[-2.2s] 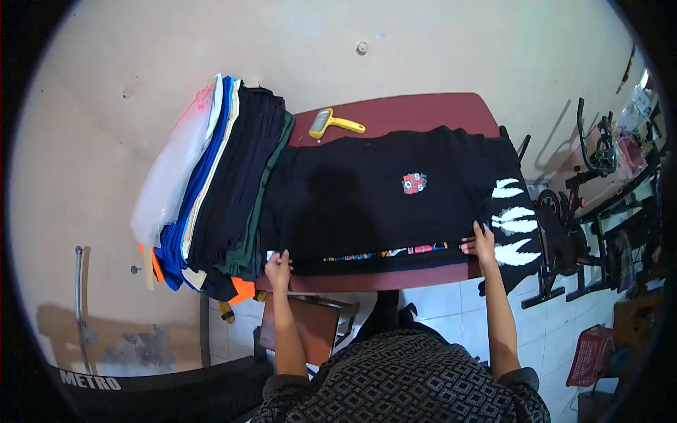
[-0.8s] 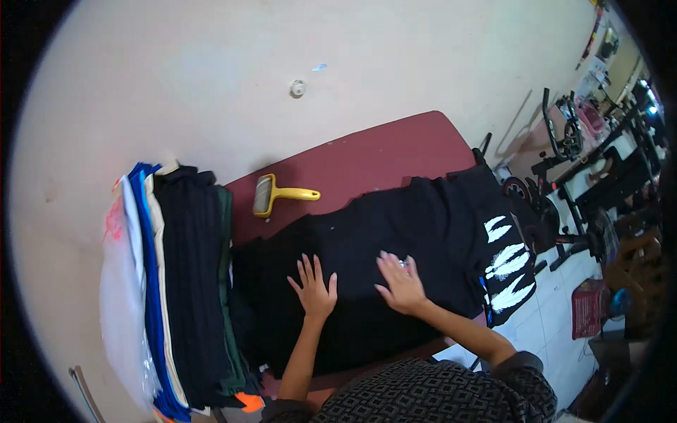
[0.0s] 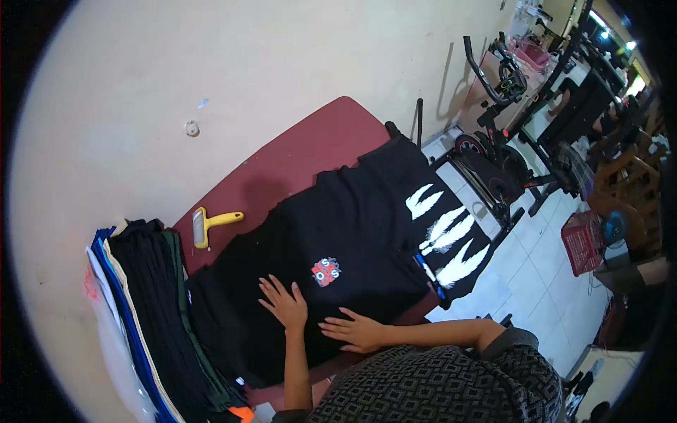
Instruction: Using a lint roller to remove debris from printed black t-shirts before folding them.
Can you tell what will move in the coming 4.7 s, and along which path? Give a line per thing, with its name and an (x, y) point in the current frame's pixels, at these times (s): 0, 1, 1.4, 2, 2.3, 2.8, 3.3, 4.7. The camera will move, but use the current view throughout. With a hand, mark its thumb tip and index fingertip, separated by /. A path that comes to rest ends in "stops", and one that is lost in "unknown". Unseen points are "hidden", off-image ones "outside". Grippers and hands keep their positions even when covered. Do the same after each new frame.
yellow lint roller: (209, 223) (209, 223) (209, 223) (208, 227) (283, 297) (309, 231) (380, 322) (305, 331)
left hand: (297, 286)/(272, 278) (271, 321)/(250, 313) (273, 326)/(255, 317) (274, 329)/(256, 319) (267, 310)/(252, 301) (221, 292)/(205, 287) (218, 309)/(206, 303) (218, 311)/(209, 304)
right hand: (343, 346)/(325, 327) (347, 335)/(328, 324) (281, 240)/(281, 215) (233, 227)/(223, 227) (323, 310)/(304, 287) (321, 240)/(318, 224) (400, 328)/(392, 313) (310, 337)/(321, 332)

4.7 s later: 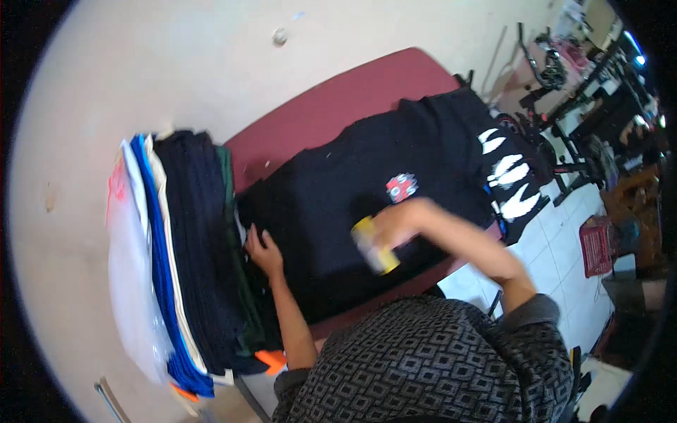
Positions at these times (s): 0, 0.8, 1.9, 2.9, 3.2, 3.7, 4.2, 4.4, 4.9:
yellow lint roller: (381, 243) (466, 217) (487, 232) (455, 199) (455, 197) (454, 200) (461, 216) (461, 220) (460, 223)
left hand: (262, 233)/(252, 226) (374, 244)/(362, 221) (406, 206)/(396, 181) (392, 199)/(386, 192) (391, 200)/(385, 191) (391, 198)/(386, 188) (396, 196)/(392, 183) (398, 195)/(392, 179) (407, 196)/(401, 178)
right hand: (377, 257)/(388, 253) (462, 228)/(453, 223) (491, 256)/(481, 246) (458, 231)/(452, 219) (457, 229)/(452, 218) (456, 230)/(451, 218) (464, 238)/(458, 227) stops

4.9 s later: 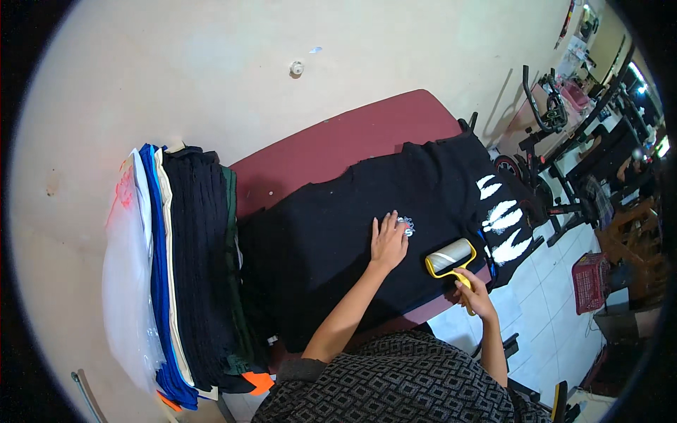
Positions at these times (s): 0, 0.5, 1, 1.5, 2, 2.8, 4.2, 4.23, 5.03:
yellow lint roller: (454, 268) (435, 282) (372, 178) (439, 268) (298, 237) (299, 317) (445, 274) (446, 274) (303, 160)
left hand: (405, 238)/(401, 220) (385, 298)/(382, 274) (378, 295)/(379, 284) (265, 312)/(263, 305) (264, 311)/(263, 304) (247, 296)/(252, 288) (407, 316)/(399, 282) (407, 313)/(400, 282) (400, 302)/(404, 282)
right hand: (458, 283)/(454, 271) (441, 291)/(435, 284) (378, 187)/(375, 179) (459, 273)/(443, 267) (312, 245)/(304, 237) (318, 322)/(310, 321) (446, 286)/(441, 275) (451, 290)/(446, 280) (316, 165)/(310, 152)

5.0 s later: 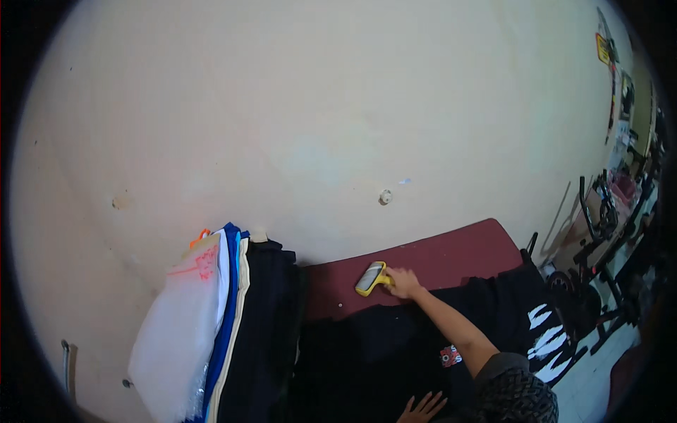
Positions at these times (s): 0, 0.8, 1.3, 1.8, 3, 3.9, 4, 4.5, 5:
yellow lint roller: (378, 279) (392, 271) stops
black t-shirt with white dreamcatcher print: (545, 342) (545, 342) (545, 340) (539, 340) (637, 220) (553, 350) (571, 322) (415, 357) (413, 371)
left hand: (436, 415)/(445, 398) (435, 422)/(432, 401) (527, 355)/(530, 346) (530, 324)/(522, 332) (632, 154)/(631, 131) outside/(469, 420) outside (501, 418)/(498, 417) outside
right hand: (388, 284)/(385, 272) (511, 387)/(514, 381) (526, 378)/(531, 374) (540, 365)/(536, 362) unknown

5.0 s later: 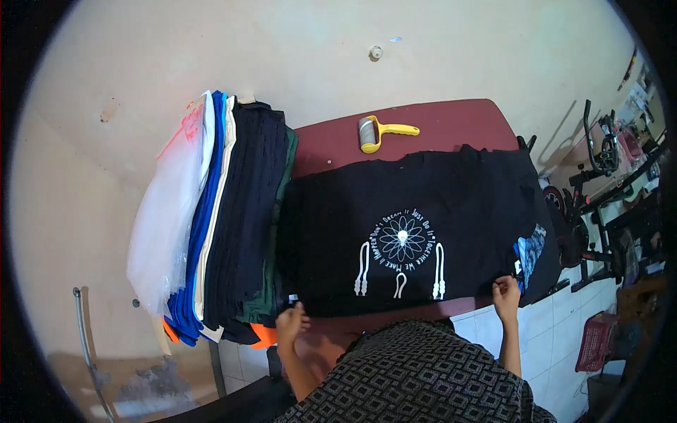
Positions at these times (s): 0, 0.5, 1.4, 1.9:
black t-shirt with white dreamcatcher print: (402, 238) (403, 236) (408, 227) (369, 27)
left hand: (300, 303)/(304, 312) (305, 284)/(298, 286) (279, 250)/(278, 258) (121, 80)/(130, 82)
right hand: (495, 285)/(498, 284) (495, 281)/(503, 287) (517, 250)/(522, 254) (574, 8)/(560, 4)

